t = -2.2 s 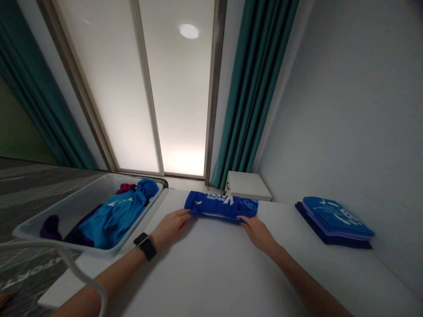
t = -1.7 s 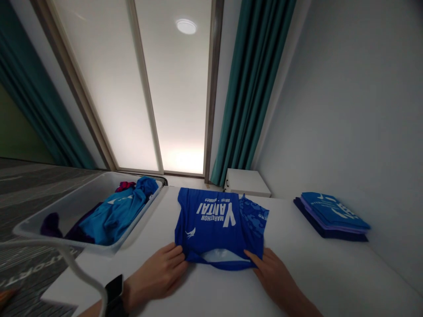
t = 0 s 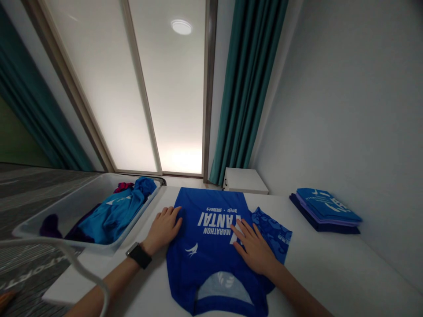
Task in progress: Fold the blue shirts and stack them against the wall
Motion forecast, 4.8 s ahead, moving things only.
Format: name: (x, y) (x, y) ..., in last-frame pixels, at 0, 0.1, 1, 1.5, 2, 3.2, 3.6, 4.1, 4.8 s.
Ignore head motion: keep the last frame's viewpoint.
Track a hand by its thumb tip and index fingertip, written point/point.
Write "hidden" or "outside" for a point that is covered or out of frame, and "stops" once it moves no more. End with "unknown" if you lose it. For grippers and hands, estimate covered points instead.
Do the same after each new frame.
royal blue Yantai Marathon T-shirt: (219, 224) (225, 225) (229, 225) stops
left hand: (181, 218)/(183, 208) (185, 221)/(187, 211) (181, 227)/(188, 224) (181, 226)/(188, 220) (177, 222)/(182, 223) (166, 220)/(169, 209) (159, 219)/(165, 215) (178, 254)/(178, 228) (172, 212)/(169, 216)
right hand: (234, 243)/(230, 226) (240, 245)/(236, 228) (195, 243)/(183, 242) (202, 229)/(197, 232) (202, 228)/(198, 227) (200, 232)/(194, 236) (200, 233)/(194, 238) (197, 243)/(188, 241) (197, 241)/(189, 240)

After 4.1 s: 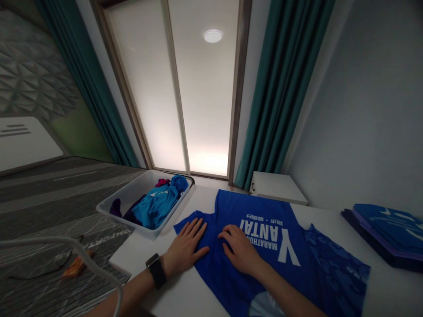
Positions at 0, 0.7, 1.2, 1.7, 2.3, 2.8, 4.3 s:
left hand: (209, 251)/(209, 226) (203, 209)/(200, 213) (202, 210)/(202, 210) (199, 210)/(207, 201) (199, 214)/(201, 210) (197, 213)/(196, 213) (201, 214)/(202, 220)
right hand: (228, 244)/(219, 240) (228, 242)/(220, 240) (228, 241)/(220, 240) (228, 242)/(220, 240) (227, 242)/(220, 240) (219, 215)/(212, 214) (212, 220)/(207, 218)

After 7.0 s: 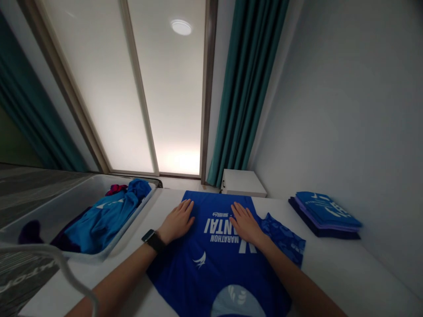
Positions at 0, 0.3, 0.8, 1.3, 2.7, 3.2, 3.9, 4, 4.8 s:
royal blue Yantai Marathon T-shirt: (225, 229) (225, 229) (225, 229) (225, 229) (212, 231) (211, 232) (209, 232) (210, 232) (211, 226)
left hand: (192, 217)/(193, 203) (204, 208)/(202, 196) (198, 201)/(194, 192) (198, 201)/(194, 192) (188, 201)/(185, 192) (186, 201)/(183, 193) unknown
right hand: (230, 217)/(232, 206) (248, 219)/(250, 209) (248, 209)/(251, 199) (249, 206)/(253, 199) (240, 208)/(244, 198) (240, 209)/(242, 199) (244, 200)/(243, 200) (244, 197)/(242, 196) (249, 194)/(244, 187)

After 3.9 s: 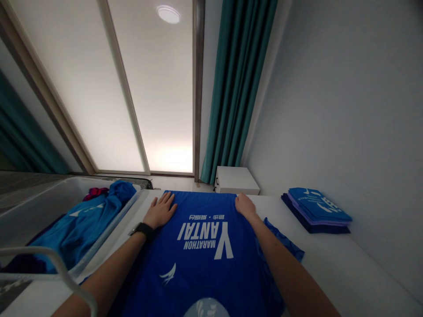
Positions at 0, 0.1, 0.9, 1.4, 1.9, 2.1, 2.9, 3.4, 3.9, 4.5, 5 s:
royal blue Yantai Marathon T-shirt: (201, 234) (202, 233) (202, 228) (203, 229) (202, 228) (201, 222) (202, 234) (201, 235) stops
right hand: (237, 199)/(236, 198) (237, 196)/(235, 194) (241, 192)/(237, 185) (247, 193)/(244, 185) (246, 201)/(241, 190) (243, 211)/(236, 203) (255, 229)/(242, 221) (241, 203)/(236, 195) (236, 196)/(233, 186) (244, 193)/(242, 190) (240, 189)/(237, 185)

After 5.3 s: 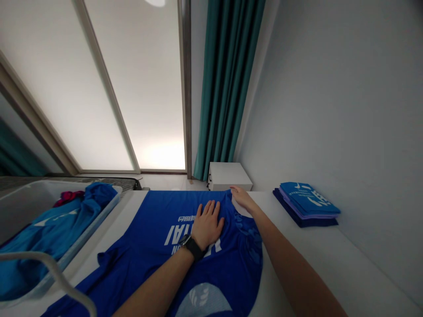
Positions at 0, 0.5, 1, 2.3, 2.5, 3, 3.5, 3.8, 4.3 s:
royal blue Yantai Marathon T-shirt: (189, 237) (190, 237) (192, 236) (197, 231) (197, 232) (198, 232) (197, 240) stops
left hand: (223, 217)/(220, 204) (220, 215)/(217, 204) (214, 213)/(210, 200) (167, 211)/(165, 199) (166, 213)/(164, 201) (165, 202)/(162, 193) (163, 208)/(159, 198) (164, 207)/(160, 197) (221, 218)/(221, 207)
right hand: (230, 191)/(227, 188) (233, 207)/(235, 197) (245, 214)/(244, 201) (237, 207)/(242, 198) (234, 205)/(240, 196) (230, 202)/(235, 193) (232, 208)/(238, 198) stops

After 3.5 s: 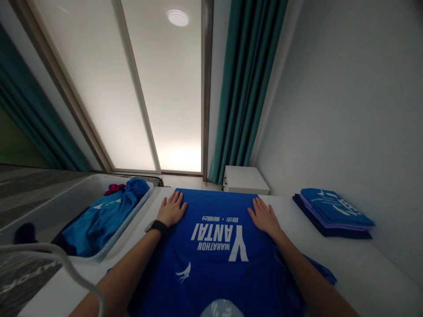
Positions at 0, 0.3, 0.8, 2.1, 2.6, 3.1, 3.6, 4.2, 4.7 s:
left hand: (186, 203)/(182, 194) (187, 202)/(183, 194) (239, 217)/(239, 207) (263, 232)/(264, 225) (267, 233)/(267, 233) stops
right hand: (250, 209)/(255, 200) (250, 209)/(254, 200) (250, 209)/(254, 200) (282, 227)/(277, 231) (276, 237)/(274, 236) (293, 238)/(299, 250) (285, 244)/(288, 244) (282, 224)/(280, 222) (287, 223)/(281, 221)

